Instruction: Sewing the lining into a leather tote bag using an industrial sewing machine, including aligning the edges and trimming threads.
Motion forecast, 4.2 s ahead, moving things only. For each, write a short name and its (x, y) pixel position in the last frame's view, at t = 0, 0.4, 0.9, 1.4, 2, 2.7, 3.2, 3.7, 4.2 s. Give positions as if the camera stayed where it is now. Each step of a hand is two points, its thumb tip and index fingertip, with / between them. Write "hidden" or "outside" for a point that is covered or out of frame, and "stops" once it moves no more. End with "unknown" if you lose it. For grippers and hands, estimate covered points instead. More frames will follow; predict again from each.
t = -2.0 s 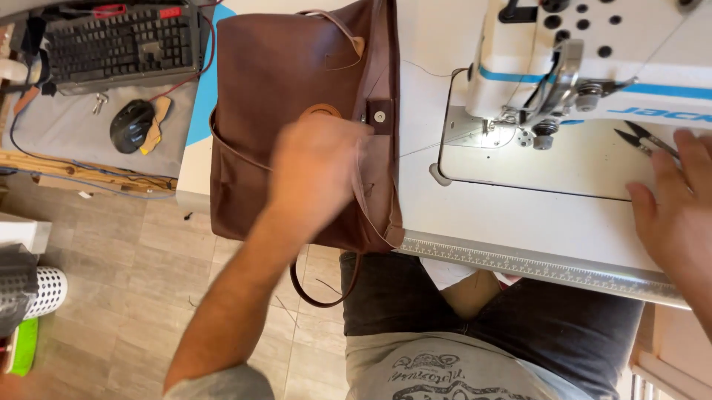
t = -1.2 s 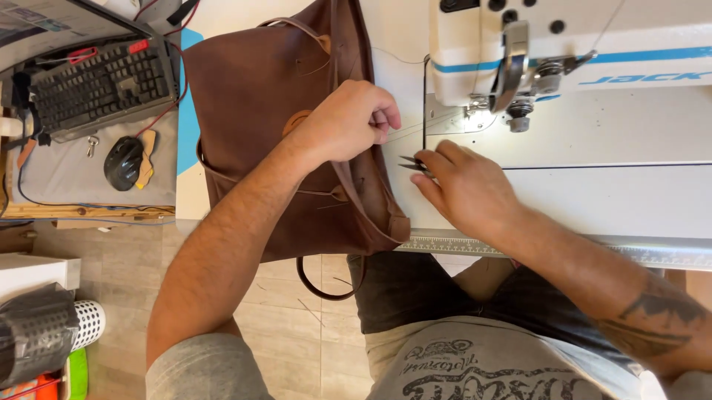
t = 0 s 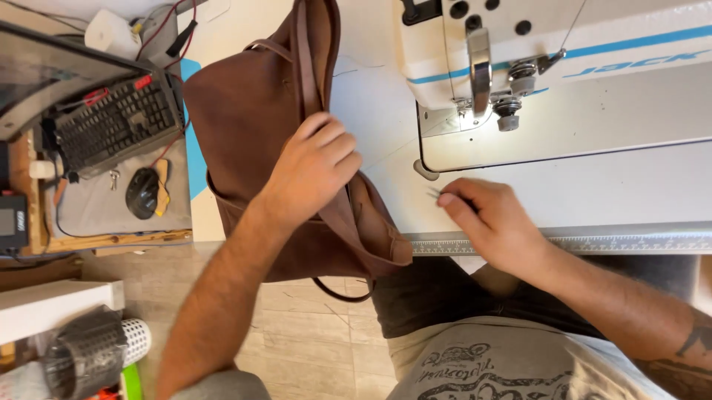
brown leather tote bag: (284, 156) (288, 170) (285, 173) (307, 170) (314, 183) stops
metal thread snips: (445, 197) (380, 208) (394, 209) (500, 222) (488, 224) (508, 194) (383, 195) (403, 233) (609, 141)
left hand: (356, 146)/(349, 157) (341, 196)/(339, 205) (333, 191)/(332, 209) (365, 180)/(371, 165) (386, 154)/(400, 138) (212, 236)/(218, 228) (204, 253)/(235, 254) (142, 229)/(150, 235) (385, 344)/(346, 301)
right hand: (444, 193)/(438, 200) (379, 203)/(377, 214) (395, 204)/(389, 215) (487, 227)/(487, 213) (473, 226)/(479, 216) (491, 200)/(504, 188) (378, 210)/(387, 191) (398, 243)/(408, 233) (484, 210)/(478, 181)

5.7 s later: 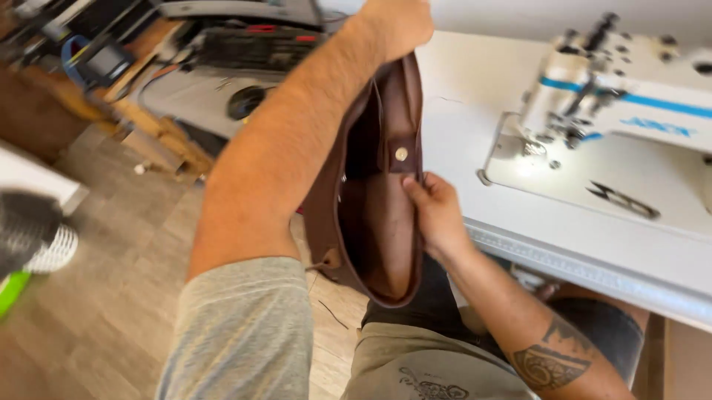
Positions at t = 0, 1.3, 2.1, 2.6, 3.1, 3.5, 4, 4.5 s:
brown leather tote bag: (365, 189) (375, 219) (378, 221) (376, 226) (376, 224) (375, 227) (384, 228) (389, 234)
left hand: (414, 24)/(411, 31) (428, 139)/(445, 111) (461, 128)/(471, 130) (459, 139)/(466, 134) (461, 142)/(462, 142) (457, 144)/(464, 143) (483, 159)/(485, 158) (503, 164)/(498, 163)
right hand: (405, 180)/(403, 184) (470, 236)/(473, 225) (460, 151)/(464, 159) (459, 151)/(463, 158) (455, 151)/(459, 158) (461, 148)/(458, 155) (485, 159)/(483, 171) (509, 174)/(507, 168)

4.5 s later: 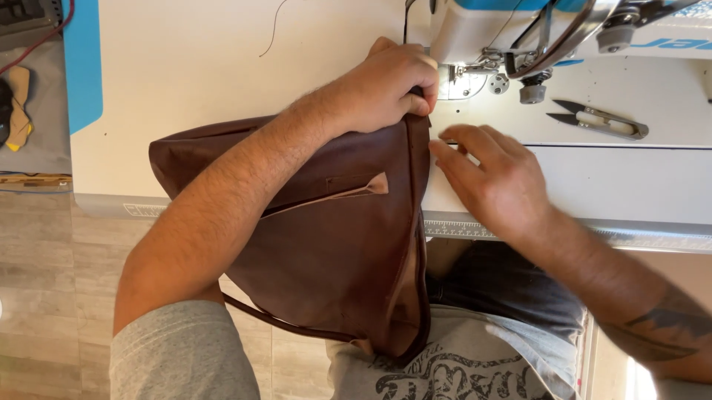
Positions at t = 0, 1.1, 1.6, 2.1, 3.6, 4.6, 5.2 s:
brown leather tote bag: (317, 222) (326, 188) (327, 189) (331, 187) (332, 181) (358, 180) (336, 183)
metal thread snips: (600, 119) (600, 119) (600, 119) (600, 119) (600, 119) (588, 118) (510, 156)
left hand: (430, 110)/(423, 115) (424, 62)/(422, 65) (427, 73)/(385, 69) (433, 48)/(403, 51) (418, 27)/(412, 25) (456, 168)/(476, 128) (240, 185)/(221, 211)
right hand: (444, 147)/(438, 146) (432, 118)/(434, 120) (457, 102)/(442, 109) (457, 108)/(450, 102) (457, 114)/(452, 101) (582, 131)/(601, 112) (535, 168)/(530, 169)

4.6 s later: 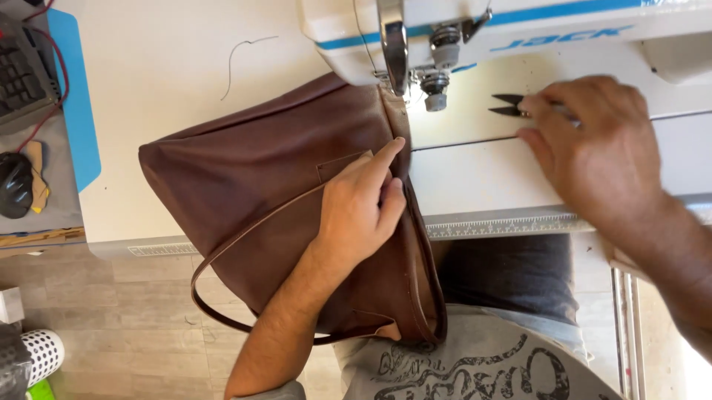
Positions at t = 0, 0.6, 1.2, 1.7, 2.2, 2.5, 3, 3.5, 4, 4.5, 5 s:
brown leather tote bag: (298, 206) (304, 205) (264, 177) (265, 163) (261, 158) (251, 156) (250, 153) (253, 152) (259, 147) (268, 149) (270, 149)
metal thread snips: (532, 108) (453, 161) (445, 121) (437, 127) (429, 131) (425, 134) (420, 144) (407, 137) hidden hidden hidden
left hand: (392, 181)/(400, 141) (212, 221)/(198, 247) (343, 126)/(341, 113) (381, 106)/(374, 110) (384, 107)/(386, 100) (379, 107)/(380, 101) (378, 106)/(384, 101) (376, 107)/(388, 94) (365, 113)/(396, 115) (400, 112)/(398, 116) (396, 106)/(400, 113)
right hand: (516, 125)/(528, 105) (471, 168)/(466, 171) (447, 130)/(463, 129) (445, 91)/(455, 105) (436, 102)/(441, 79) (436, 133)/(440, 116) (446, 146)/(417, 122) (418, 121)/(414, 124) (441, 106)/(461, 96) (432, 96)/(457, 92) (430, 101)/(460, 103)

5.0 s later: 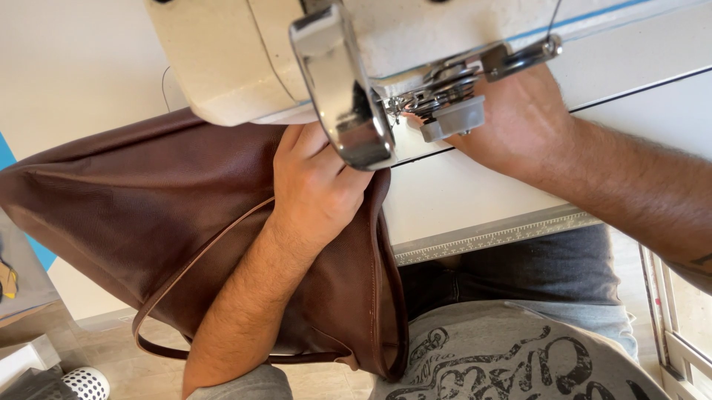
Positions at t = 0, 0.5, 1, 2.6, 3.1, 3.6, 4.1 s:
brown leather tote bag: (228, 228) (227, 228) (229, 230) (203, 242) (198, 232) stops
left hand: (377, 130)/(384, 140) (382, 133)/(385, 142) (382, 130)/(404, 133) (363, 138)/(361, 161) (372, 140)/(371, 157) (372, 147)/(371, 162) (366, 134)/(367, 154)
right hand: (416, 102)/(455, 98) (410, 108)/(455, 108) (412, 105)/(449, 109) (508, 11)/(488, 16) (410, 121)/(398, 107) (418, 127)/(391, 101) (403, 122)/(382, 107)

